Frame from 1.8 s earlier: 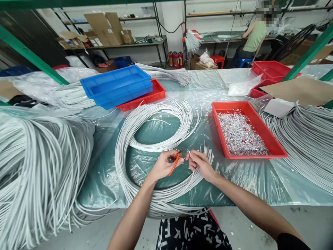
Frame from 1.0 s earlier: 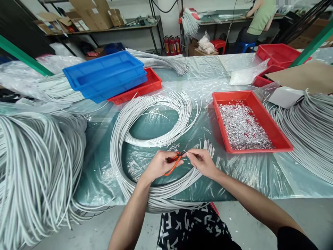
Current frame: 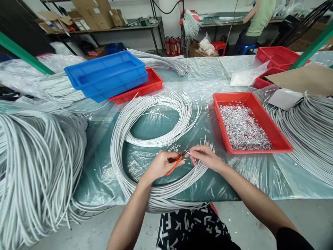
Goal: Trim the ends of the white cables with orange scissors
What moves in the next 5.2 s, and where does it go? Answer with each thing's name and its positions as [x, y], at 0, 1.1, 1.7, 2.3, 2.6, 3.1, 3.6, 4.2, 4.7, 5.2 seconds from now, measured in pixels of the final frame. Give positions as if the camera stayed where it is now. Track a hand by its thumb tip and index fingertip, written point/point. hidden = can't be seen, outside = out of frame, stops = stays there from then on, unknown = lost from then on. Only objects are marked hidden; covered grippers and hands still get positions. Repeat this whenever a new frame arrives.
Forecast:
white cable: [193, 155] [193, 154] [193, 155] [194, 156] [188, 159] stops
left hand: [183, 163]/[171, 167] [184, 163]/[176, 168] [184, 164]/[176, 169] [184, 161]/[175, 165] [183, 159]/[182, 156] [184, 163]/[180, 164] [185, 160]/[180, 163] [184, 158]/[183, 159] [185, 164]/[181, 165] [185, 160]/[181, 163]
right hand: [189, 151]/[186, 159] [190, 152]/[189, 160] [189, 154]/[193, 160] [190, 153]/[196, 161] [187, 157]/[190, 165] [184, 162]/[189, 167] [185, 159]/[187, 165] [186, 157]/[187, 164] [185, 161]/[185, 168] [185, 161]/[185, 165]

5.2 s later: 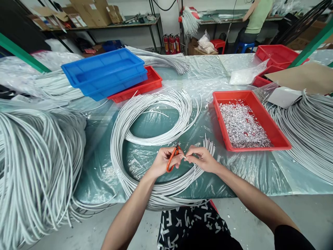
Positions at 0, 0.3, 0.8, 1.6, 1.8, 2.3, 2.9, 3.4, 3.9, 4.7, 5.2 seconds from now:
orange scissors: [173, 156] [175, 157] [179, 159] [179, 158] [179, 158] [179, 157] [180, 158] [180, 157] [179, 157] [175, 156] [176, 156]
white cable: [188, 158] [191, 152] [193, 150] [193, 151] [193, 150] [193, 150] [193, 150] [194, 150] [194, 152] [188, 154] [188, 154]
left hand: [186, 158]/[182, 161] [185, 158]/[181, 157] [185, 160]/[175, 164] [185, 162]/[175, 165] [185, 162]/[175, 164] [185, 159]/[176, 164] [185, 160]/[177, 165] [186, 160]/[176, 165] [186, 161]/[176, 164] [186, 157]/[184, 154] [182, 157]/[181, 156]
right hand: [186, 158]/[185, 162] [189, 151]/[187, 156] [189, 151]/[188, 153] [190, 152]/[188, 154] [189, 152]/[188, 154] [189, 151]/[187, 153] [190, 151]/[192, 156] [191, 151]/[192, 157] [191, 150]/[190, 155] [186, 155]/[188, 159] [185, 155]/[187, 159]

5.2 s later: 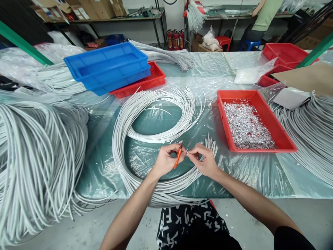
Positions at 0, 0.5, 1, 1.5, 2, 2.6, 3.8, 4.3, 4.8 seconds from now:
orange scissors: [178, 154] [178, 155] [177, 154] [174, 148] [177, 155] [175, 154] [171, 143] stops
white cable: [190, 153] [190, 153] [190, 153] [191, 152] [191, 155] [190, 156] [214, 202] hidden hidden
left hand: [185, 155]/[184, 155] [185, 156]/[184, 155] [187, 153]/[183, 154] [185, 147]/[181, 149] [188, 155]/[187, 153] [187, 152]/[185, 155] [176, 142]/[174, 146] stops
right hand: [188, 154]/[190, 158] [188, 154]/[190, 158] [188, 153]/[187, 158] [189, 152]/[188, 157] [190, 152]/[189, 160] [188, 155]/[187, 162] [215, 200]/[212, 211] [220, 162]/[217, 152] [222, 156]/[221, 150]

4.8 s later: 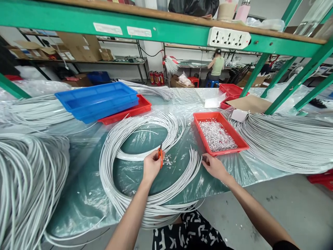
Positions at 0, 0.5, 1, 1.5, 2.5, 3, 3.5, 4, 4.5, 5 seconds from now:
orange scissors: [161, 155] [160, 155] [160, 155] [167, 153] [171, 163] stops
white cable: [202, 159] [201, 161] [204, 162] [185, 157] stops
left hand: [165, 153]/[163, 159] [164, 153]/[163, 157] [164, 153]/[163, 158] [171, 149]/[169, 154] [176, 164]/[169, 167] stops
right hand: [203, 161]/[202, 157] [204, 164]/[202, 157] [204, 162]/[204, 157] [181, 153]/[181, 155] [182, 152]/[178, 159] [181, 152]/[178, 159] [181, 152]/[179, 159] [181, 153]/[178, 161] stops

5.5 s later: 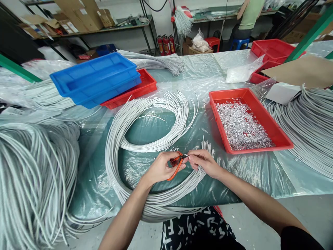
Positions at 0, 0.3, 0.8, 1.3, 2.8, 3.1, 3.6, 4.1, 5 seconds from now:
white cable: [194, 157] [193, 157] [193, 156] [193, 156] [194, 157] [194, 153] [195, 158] [189, 161] [187, 160]
left hand: [185, 165]/[176, 167] [184, 166]/[174, 168] [183, 165]/[174, 167] [183, 164]/[174, 167] [185, 165]/[175, 168] [188, 165]/[181, 171] [186, 164]/[176, 169] [183, 160]/[182, 158] [185, 161]/[181, 161]
right hand: [189, 156]/[183, 162] [189, 155]/[184, 162] [189, 155]/[185, 162] [189, 155]/[185, 162] [189, 154]/[190, 163] [189, 154]/[196, 160] [191, 153]/[197, 165] [186, 157]/[186, 166] [183, 160]/[186, 165]

